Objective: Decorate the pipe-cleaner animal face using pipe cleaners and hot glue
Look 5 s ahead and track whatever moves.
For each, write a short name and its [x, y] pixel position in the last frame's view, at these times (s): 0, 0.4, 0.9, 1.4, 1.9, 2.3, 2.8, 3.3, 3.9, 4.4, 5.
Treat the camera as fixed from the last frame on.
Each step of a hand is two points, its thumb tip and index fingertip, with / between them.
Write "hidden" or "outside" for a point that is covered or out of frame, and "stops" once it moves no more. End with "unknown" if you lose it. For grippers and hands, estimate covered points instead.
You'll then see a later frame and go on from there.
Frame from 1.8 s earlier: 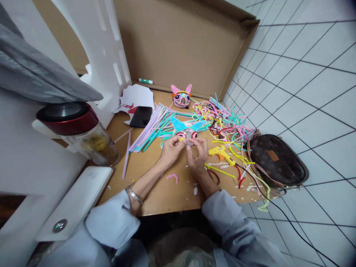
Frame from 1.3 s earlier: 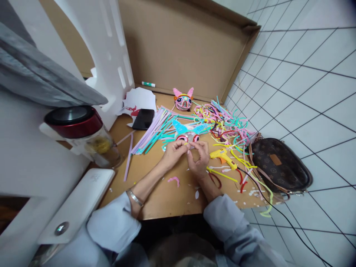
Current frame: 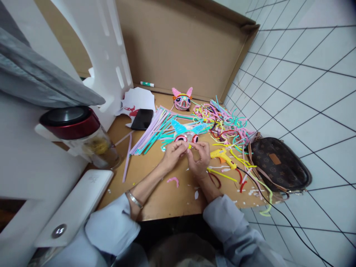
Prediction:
right hand: [189, 149]/[189, 144] [189, 148]/[189, 144] [189, 151]/[188, 151] [191, 151]/[192, 145] [188, 152]/[186, 144] [189, 150]/[189, 145] [192, 149]/[189, 144] [192, 148]/[190, 145] [194, 148]/[190, 145] [194, 147]/[191, 145] [218, 159]/[225, 159]

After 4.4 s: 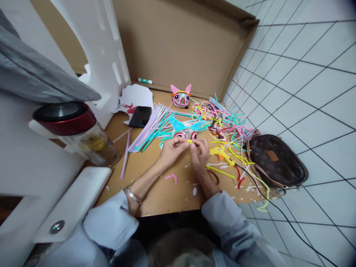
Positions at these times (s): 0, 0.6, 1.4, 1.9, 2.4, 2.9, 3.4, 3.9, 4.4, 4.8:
yellow hot glue gun: [220, 151] [218, 152] [228, 141] [221, 138] [218, 137] stops
right hand: [192, 144]/[189, 142] [217, 156]/[224, 156] [222, 147]/[231, 147] [218, 144]/[224, 143] [217, 143]/[222, 142] stops

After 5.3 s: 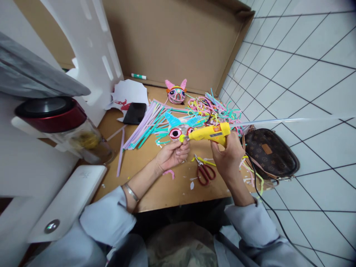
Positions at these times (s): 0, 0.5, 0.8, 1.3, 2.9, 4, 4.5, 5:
small yellow pipe-cleaner coil: [182, 138] [182, 138] [182, 138] [181, 136] [192, 130] [184, 132] stops
yellow hot glue gun: [212, 132] [212, 133] [212, 133] [221, 136] [218, 146] stops
left hand: [186, 143]/[182, 144] [186, 143]/[182, 144] [185, 143]/[182, 144] [184, 139]/[181, 141] [172, 130]/[165, 126] [179, 131]/[170, 117] unknown
right hand: [215, 139]/[216, 138] [215, 139]/[216, 138] [215, 139]/[217, 139] [216, 142]/[224, 143] [191, 132]/[189, 128] [183, 133]/[181, 129] [184, 133]/[181, 129] [184, 133]/[182, 126]

